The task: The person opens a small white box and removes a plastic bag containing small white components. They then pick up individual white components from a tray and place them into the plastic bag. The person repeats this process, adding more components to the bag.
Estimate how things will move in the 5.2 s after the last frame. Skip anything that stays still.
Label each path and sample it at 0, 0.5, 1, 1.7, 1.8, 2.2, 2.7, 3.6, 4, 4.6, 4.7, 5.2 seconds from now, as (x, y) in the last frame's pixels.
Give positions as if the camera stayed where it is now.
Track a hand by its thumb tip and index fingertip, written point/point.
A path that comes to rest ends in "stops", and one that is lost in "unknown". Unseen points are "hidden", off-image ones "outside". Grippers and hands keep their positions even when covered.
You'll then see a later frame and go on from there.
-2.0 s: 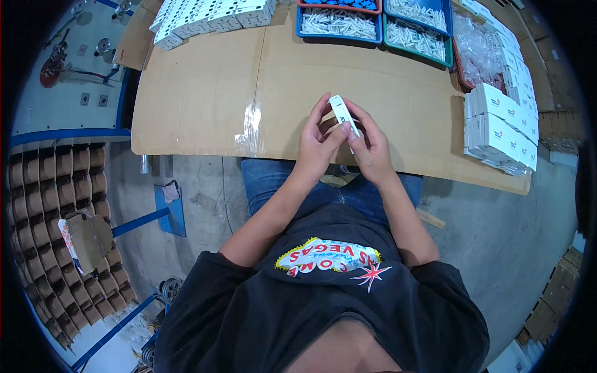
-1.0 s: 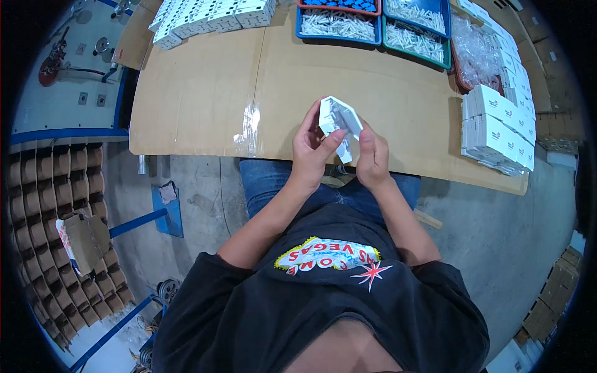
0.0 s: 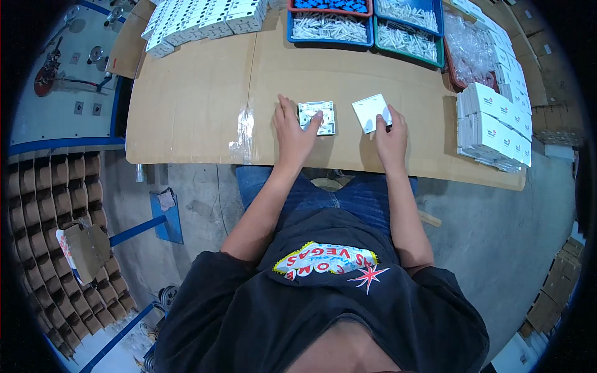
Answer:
white square socket base: (318, 117) (320, 107) (321, 102) stops
small clear plastic bag: hidden hidden hidden hidden hidden hidden hidden (366, 108) (349, 111) (354, 121) (351, 120) (363, 122)
left hand: (320, 116)/(286, 95) (333, 128)/(300, 93) (333, 128)/(302, 95) (333, 132)/(303, 97) (334, 133)/(302, 97) (335, 136)/(302, 100) (333, 137)/(302, 100) (353, 88)/(356, 98) (329, 91)/(331, 103) (339, 104)/(342, 118) (336, 103)/(341, 118) (350, 116)/(355, 121)
right hand: (379, 117)/(387, 107) (367, 126)/(382, 113) (375, 119)/(388, 110) (459, 37)/(465, 38) (463, 38)/(469, 39) (471, 40)/(475, 37) (477, 32)/(478, 31) (385, 107)/(385, 102) (367, 110)/(363, 108) (366, 106)/(359, 105) (364, 107)/(357, 105) (380, 104)/(371, 107)

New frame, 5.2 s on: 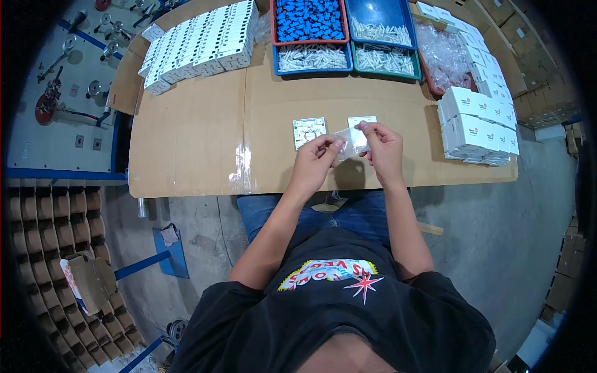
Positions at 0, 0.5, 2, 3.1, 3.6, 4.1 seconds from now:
small clear plastic bag: (350, 143) (337, 136) (326, 137) (320, 142) (322, 143) (328, 145)
left hand: (337, 139)/(342, 143) (327, 139)/(327, 143) (327, 138)/(331, 137) (312, 134)/(320, 128) (302, 134)/(323, 129) (308, 132)/(329, 128)
right hand: (363, 124)/(355, 128) (350, 137)/(349, 130) (343, 142)/(340, 133) (331, 145)/(328, 141) (334, 148)/(330, 143) (339, 147)/(330, 147)

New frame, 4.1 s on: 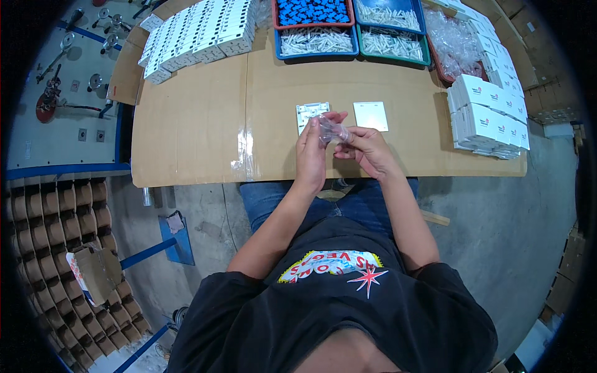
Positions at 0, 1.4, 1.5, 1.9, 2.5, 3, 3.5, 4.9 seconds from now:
small clear plastic bag: (333, 131) (339, 139) (340, 140) (341, 141) (341, 141) (340, 141) (339, 142) (326, 146)
left hand: (311, 118)/(334, 113) (351, 157)/(335, 119) (353, 159)/(336, 119) (354, 158)/(340, 122) (352, 156)/(338, 118) (348, 153)/(335, 121) (348, 152)/(334, 121) (337, 150)/(326, 133)
right hand: (344, 133)/(335, 133) (350, 127)/(333, 127) (351, 127)/(334, 126) (349, 126)/(335, 127) (345, 136)/(334, 140) (347, 137)/(333, 136) (344, 142)/(332, 139) (390, 51)/(390, 47)

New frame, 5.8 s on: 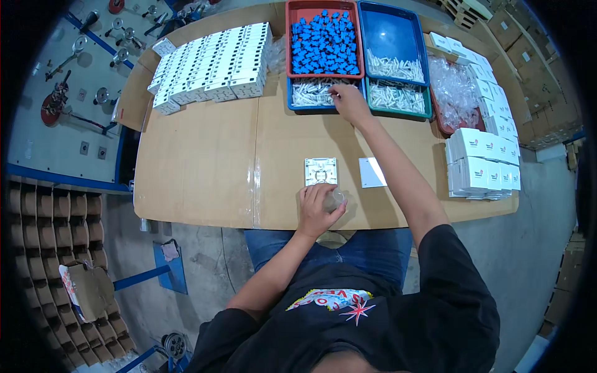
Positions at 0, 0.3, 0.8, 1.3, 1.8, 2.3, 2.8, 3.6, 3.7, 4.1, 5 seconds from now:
small white plastic component: hidden hidden hidden hidden (337, 88) (341, 179) hidden hidden hidden hidden hidden
right hand: (336, 98)/(334, 93) (328, 96)/(325, 90) (333, 97)/(329, 91) (328, 94)/(324, 89) (336, 88)/(341, 90) (347, 179)/(349, 175) (335, 188)/(338, 183) (329, 194)/(330, 191) (327, 195)/(328, 188) (327, 195)/(327, 173) (357, 173)/(344, 177)

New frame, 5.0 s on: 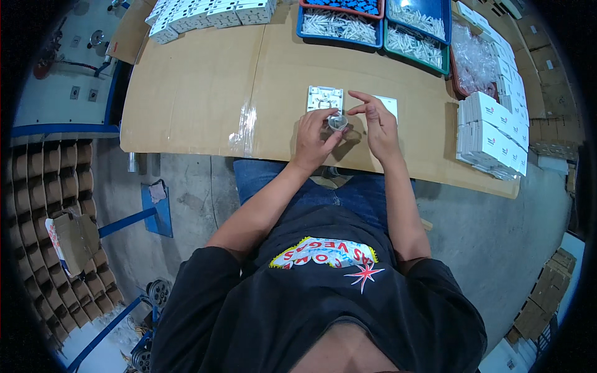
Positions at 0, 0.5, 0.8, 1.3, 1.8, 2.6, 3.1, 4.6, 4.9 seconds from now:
right hand: (367, 104)/(350, 109) (364, 104)/(352, 105) (363, 104)/(351, 106) (368, 103)/(364, 99) (393, 88)/(394, 81) (414, 56)/(415, 54) (430, 52)/(428, 49) (350, 122)/(354, 116) (349, 125)/(351, 118)

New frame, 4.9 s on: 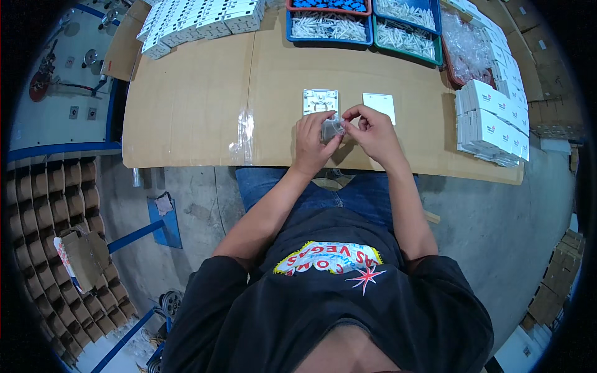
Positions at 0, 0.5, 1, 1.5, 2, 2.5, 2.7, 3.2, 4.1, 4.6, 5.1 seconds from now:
right hand: (346, 125)/(347, 118) (344, 127)/(344, 121) (342, 124)/(340, 124) (339, 124)/(337, 127) (333, 129)/(327, 126) (332, 129)/(330, 127) (332, 129)/(331, 130) (331, 127)/(331, 126) (339, 119)/(335, 121) (346, 114)/(338, 118) (369, 95)/(366, 91)

